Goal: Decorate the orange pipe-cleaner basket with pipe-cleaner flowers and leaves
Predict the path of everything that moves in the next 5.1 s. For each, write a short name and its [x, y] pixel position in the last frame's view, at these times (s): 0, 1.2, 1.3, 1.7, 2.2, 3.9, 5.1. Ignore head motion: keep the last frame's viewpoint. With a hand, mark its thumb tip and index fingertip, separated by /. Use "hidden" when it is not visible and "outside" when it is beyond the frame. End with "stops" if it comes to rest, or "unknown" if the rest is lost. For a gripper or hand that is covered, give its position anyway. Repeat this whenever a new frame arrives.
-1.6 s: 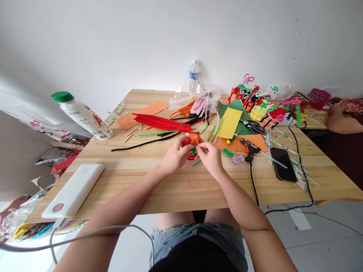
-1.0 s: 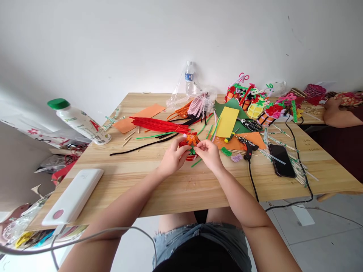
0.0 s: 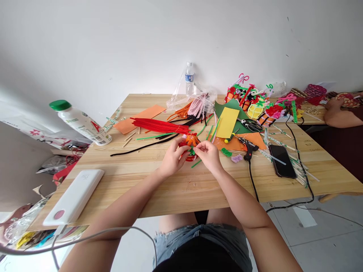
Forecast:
green pipe-cleaner flower: [192, 151] [191, 151] [191, 151] [190, 151] [181, 147] stops
black hot glue gun: [250, 146] [250, 146] [250, 146] [250, 146] [250, 146] [250, 146] [261, 147]
left hand: [188, 152]/[190, 149] [187, 152]/[186, 142] [187, 152]/[187, 142] [188, 155]/[188, 143] [189, 156]/[189, 143] [173, 146]/[174, 138] [173, 144]/[176, 149]
right hand: [194, 148]/[197, 149] [193, 148]/[197, 149] [193, 148]/[197, 149] [194, 147]/[198, 149] [200, 145]/[200, 143] [245, 198]/[238, 194] [259, 150]/[259, 153]

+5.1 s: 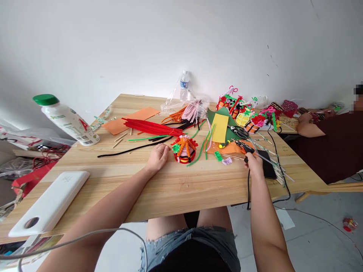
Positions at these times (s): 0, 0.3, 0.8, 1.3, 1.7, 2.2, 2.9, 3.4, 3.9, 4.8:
black hot glue gun: [248, 150] [255, 145] [226, 159] [204, 165] stops
left hand: [168, 146]/[170, 151] [175, 155]/[177, 153] [179, 157]/[174, 141] [182, 158]/[179, 144] stops
right hand: [246, 154]/[246, 156] [251, 153]/[253, 154] [220, 173]/[218, 163] [200, 175]/[198, 169] [200, 174]/[199, 166] [198, 174]/[200, 162] [199, 174]/[197, 166] stops

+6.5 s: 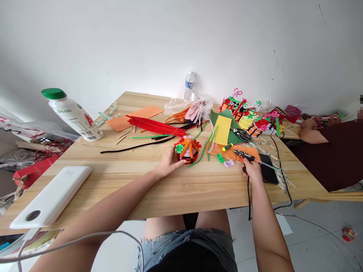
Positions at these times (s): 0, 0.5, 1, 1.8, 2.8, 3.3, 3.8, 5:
right hand: [242, 157]/[243, 163] [226, 160]/[228, 158] [222, 159]/[224, 158] [190, 142]/[185, 141] stops

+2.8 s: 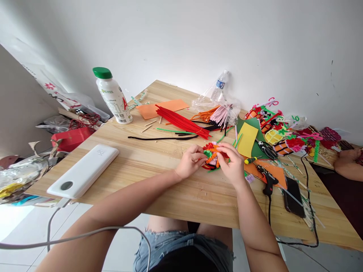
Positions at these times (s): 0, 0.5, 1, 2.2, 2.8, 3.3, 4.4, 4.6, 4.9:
lilac pipe-cleaner flower: [250, 178] [250, 178] [250, 178] [250, 178] [250, 180] [248, 179] [218, 171] stops
left hand: [207, 159]/[207, 161] [209, 161]/[208, 151] [208, 161]/[203, 152] [210, 162]/[203, 153] [210, 162]/[203, 153] [210, 162]/[203, 152] [221, 175]/[216, 178] [220, 175]/[211, 172] [216, 170]/[211, 169]
right hand: [220, 152]/[216, 149] [220, 153]/[215, 150] [220, 153]/[216, 150] [222, 153]/[217, 148] [249, 182]/[250, 177] [247, 182]/[247, 182] [221, 176]/[220, 176] [223, 171]/[224, 169] [221, 170]/[219, 171]

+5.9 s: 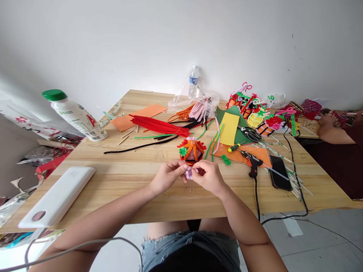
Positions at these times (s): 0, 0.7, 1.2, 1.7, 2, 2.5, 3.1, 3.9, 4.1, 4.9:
lilac pipe-cleaner flower: [189, 174] [189, 173] [191, 179] [192, 179] [192, 181] [190, 177] [189, 171] [191, 161] [190, 159] [190, 156]
left hand: [190, 167]/[189, 170] [192, 168]/[191, 172] [194, 174]/[194, 176] [193, 173]/[191, 175] [195, 177]/[192, 177] [194, 175]/[191, 175] [191, 171]/[190, 163] [190, 165]/[189, 162] [189, 160]/[188, 157] [191, 158]/[187, 147]
right hand: [192, 171]/[193, 174] [191, 170]/[190, 172] [192, 175]/[189, 170] [193, 177]/[189, 170] [193, 178]/[189, 171] [191, 172]/[188, 171] [194, 168]/[190, 170] [197, 159]/[194, 162] [197, 157]/[194, 159] [196, 155]/[191, 155]

